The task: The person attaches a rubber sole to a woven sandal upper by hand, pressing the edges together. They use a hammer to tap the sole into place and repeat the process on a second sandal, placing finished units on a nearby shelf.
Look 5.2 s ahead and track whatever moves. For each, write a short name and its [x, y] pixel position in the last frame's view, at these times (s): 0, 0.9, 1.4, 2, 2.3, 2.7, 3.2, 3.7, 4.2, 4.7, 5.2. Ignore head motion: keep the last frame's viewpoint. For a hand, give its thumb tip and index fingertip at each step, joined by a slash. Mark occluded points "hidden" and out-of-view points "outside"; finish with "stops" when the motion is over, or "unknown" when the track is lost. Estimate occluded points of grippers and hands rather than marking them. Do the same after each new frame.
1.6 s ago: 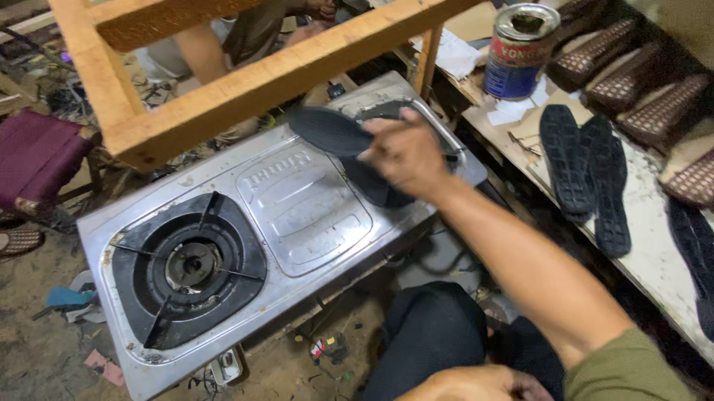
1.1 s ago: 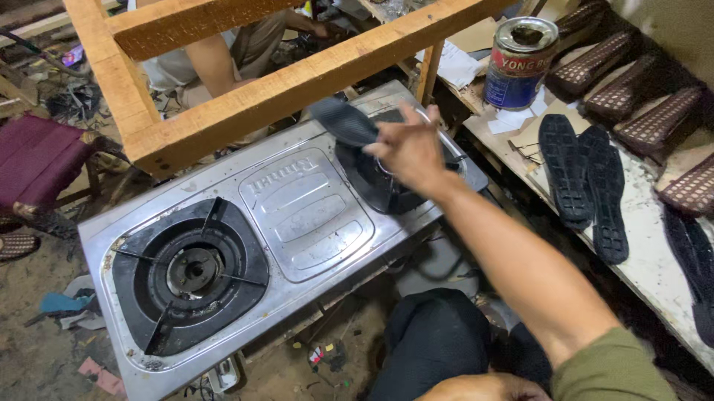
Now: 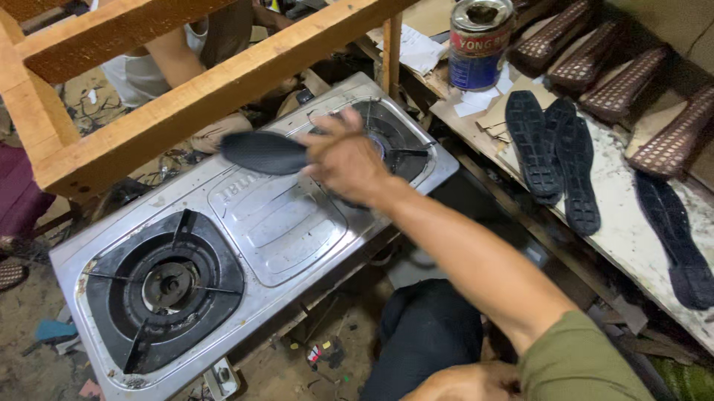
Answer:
black rubber sole: [277, 153] outside outside outside outside outside outside outside outside outside outside
left hand: outside outside outside/[523, 397] outside outside outside outside outside outside outside outside
right hand: [302, 176]/[313, 164] outside outside outside outside outside outside outside outside outside outside

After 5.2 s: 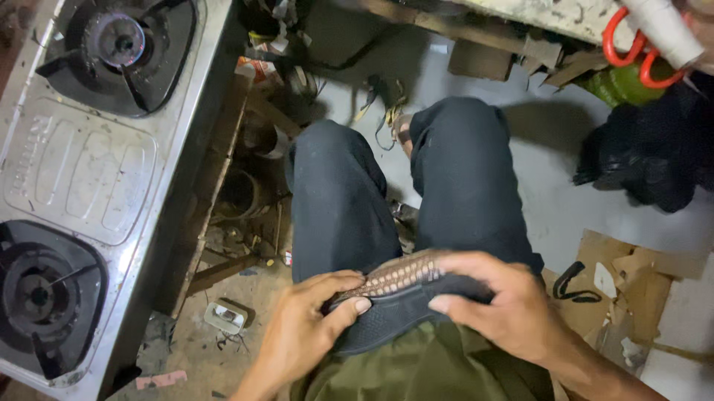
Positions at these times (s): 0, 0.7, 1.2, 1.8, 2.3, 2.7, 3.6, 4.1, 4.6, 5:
black rubber sole: [399, 315] [424, 266] [419, 265] [426, 249] [421, 257] [416, 272] [411, 268] [392, 281] [370, 299] [386, 293]
brown woven shoe on a last: [396, 276] [407, 228] [407, 221] [405, 232] [397, 251] [394, 262] [417, 244] [390, 265] [394, 269] [400, 272]
left hand: [366, 303]/[361, 280] [402, 283]/[392, 254] [415, 235]/[403, 211] [421, 206]/[403, 194] [418, 214]/[420, 169] [419, 230]/[404, 205] [417, 273]/[403, 243] [391, 298]/[397, 253] [374, 312]/[381, 289] [371, 304]/[383, 273]
right hand: [440, 305]/[439, 268] [440, 243]/[445, 216] [433, 249]/[445, 225] [439, 234]/[449, 219] [439, 237]/[449, 220] [429, 252]/[442, 229] [425, 281]/[445, 266] [407, 299]/[424, 278] [394, 305]/[410, 294] [399, 307]/[421, 295]

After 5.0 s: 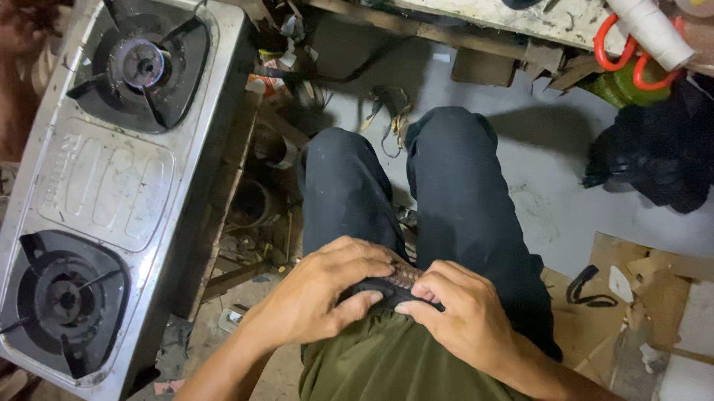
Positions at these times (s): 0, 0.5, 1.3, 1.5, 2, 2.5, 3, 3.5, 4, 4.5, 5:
black rubber sole: [388, 294] [381, 301] [387, 305] [387, 305] [397, 329] [397, 324] [409, 319] [421, 337] [432, 338] [438, 344] [442, 353]
brown woven shoe on a last: [402, 273] [397, 273] [388, 280] [388, 279] [391, 306] [404, 304] [411, 295] [420, 310] [436, 317] [438, 325] [436, 336]
left hand: [373, 303]/[384, 274] [387, 305]/[379, 290] [373, 301]/[355, 290] [372, 306]/[358, 293] [364, 358]/[372, 312] [390, 335]/[409, 286] [400, 328]/[409, 287] [403, 336]/[421, 300] [427, 345]/[438, 308] [423, 350]/[433, 322] [427, 366]/[434, 332]
right hand: [402, 308]/[423, 296] [403, 296]/[418, 294] [402, 309]/[419, 302] [403, 301]/[421, 296] [422, 331]/[426, 301] [418, 322]/[426, 304] [414, 313]/[423, 303] [446, 334]/[450, 303] [441, 331]/[451, 323] [455, 348]/[459, 320] [460, 355]/[463, 336]

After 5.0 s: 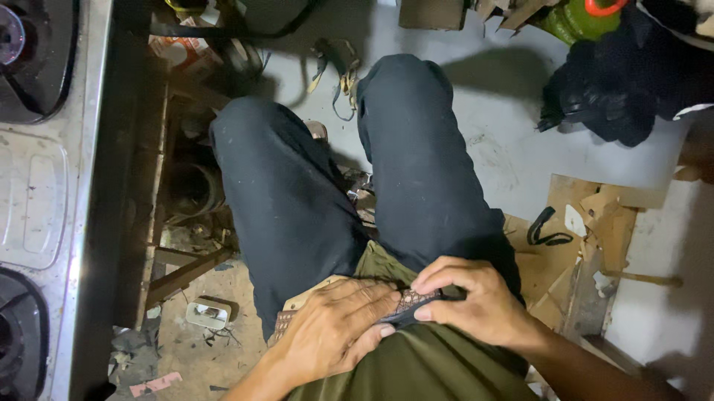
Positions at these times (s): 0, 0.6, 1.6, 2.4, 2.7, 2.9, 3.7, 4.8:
black rubber sole: [404, 316] [352, 254] [353, 256] [364, 314] [377, 315] [378, 308] [326, 277] [395, 239]
brown woven shoe on a last: [396, 301] [386, 259] [373, 235] [370, 280] [369, 284] [373, 281] [338, 314] [367, 258]
dark metal cobbler's hammer pliers: hidden hidden outside outside outside outside outside [482, 223]
white thread spool: outside outside outside outside outside outside outside [439, 261]
left hand: [388, 333]/[393, 298] [330, 231]/[343, 195] [300, 219]/[306, 179] [359, 312]/[360, 273] [361, 325]/[361, 292] [363, 323]/[360, 290] [226, 291]/[232, 228] [349, 157]/[347, 133]
right hand: [422, 315]/[424, 296] [437, 262]/[400, 202] [406, 232]/[400, 188] [381, 306]/[385, 291] [383, 308]/[394, 283] [387, 312]/[387, 280] [399, 275]/[390, 271] [452, 230]/[434, 202]

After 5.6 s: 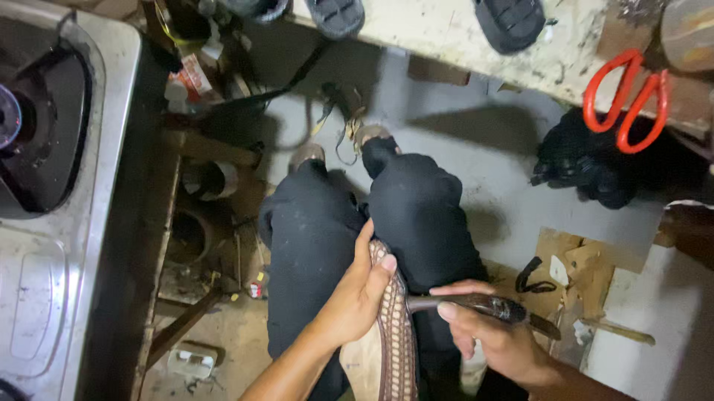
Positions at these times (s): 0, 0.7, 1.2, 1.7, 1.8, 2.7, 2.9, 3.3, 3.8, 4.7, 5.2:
black rubber sole: [415, 329] [418, 314] [441, 338] outside outside outside [468, 400] [420, 311] [412, 287] [407, 301] [414, 308]
brown woven shoe on a last: [385, 340] [397, 326] [423, 343] outside outside outside outside [386, 300] [381, 279] [378, 293] [383, 298]
dark metal cobbler's hammer pliers: [485, 306] [475, 251] outside outside outside outside outside outside outside [491, 339] [477, 307]
white thread spool: [473, 368] [477, 327] [513, 390] outside outside outside outside hidden hidden hidden [450, 358]
left hand: [387, 259]/[374, 220] [422, 305]/[366, 224] [456, 382]/[435, 306] outside outside outside/[487, 363] outside [378, 306]/[421, 314] [376, 291]/[405, 293] [370, 312]/[415, 333] [376, 322]/[416, 321]
right hand: [447, 312]/[433, 298] [433, 261]/[423, 256] [494, 371]/[495, 332] outside/[495, 398] outside/[491, 385] outside/[478, 356] [490, 398]/[484, 331] outside/[450, 368] [444, 383]/[443, 356] [443, 338]/[440, 322] [431, 294]/[430, 284]

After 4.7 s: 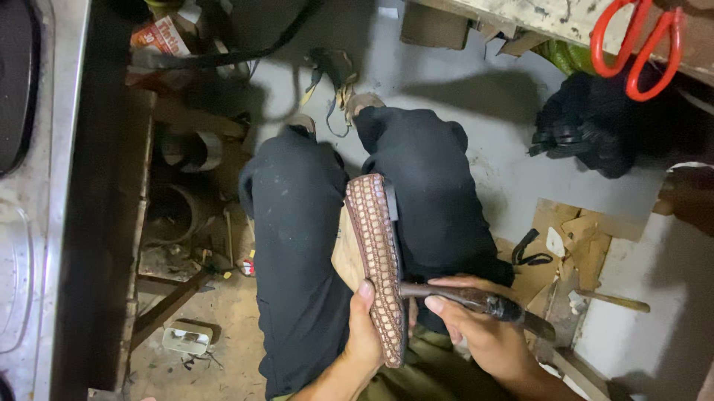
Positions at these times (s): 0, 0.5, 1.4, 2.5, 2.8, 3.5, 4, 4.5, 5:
black rubber sole: [400, 270] [406, 275] [413, 312] [408, 284] [406, 316] outside outside [388, 290] [405, 265]
brown woven shoe on a last: [370, 262] [375, 266] [379, 313] [371, 286] [362, 323] outside outside [360, 313] [378, 270]
dark metal cobbler's hammer pliers: [485, 303] [473, 271] [495, 279] [498, 222] [531, 305] [541, 384] [510, 391] outside [509, 341]
white thread spool: hidden [443, 324] [467, 338] [489, 287] [477, 345] [482, 364] [485, 383] outside hidden
left hand: [361, 281]/[408, 301] [367, 290]/[409, 289] [381, 245]/[375, 228] [387, 261]/[373, 223] [389, 349]/[375, 282] outside outside/[380, 378] [333, 317]/[386, 310] [372, 284]/[389, 268]
right hand: [436, 305]/[433, 289] [424, 260]/[423, 250] [442, 276]/[430, 261] [444, 250]/[425, 233] [468, 323]/[446, 285] outside/[453, 365] outside/[443, 311] outside [463, 339]/[448, 311]

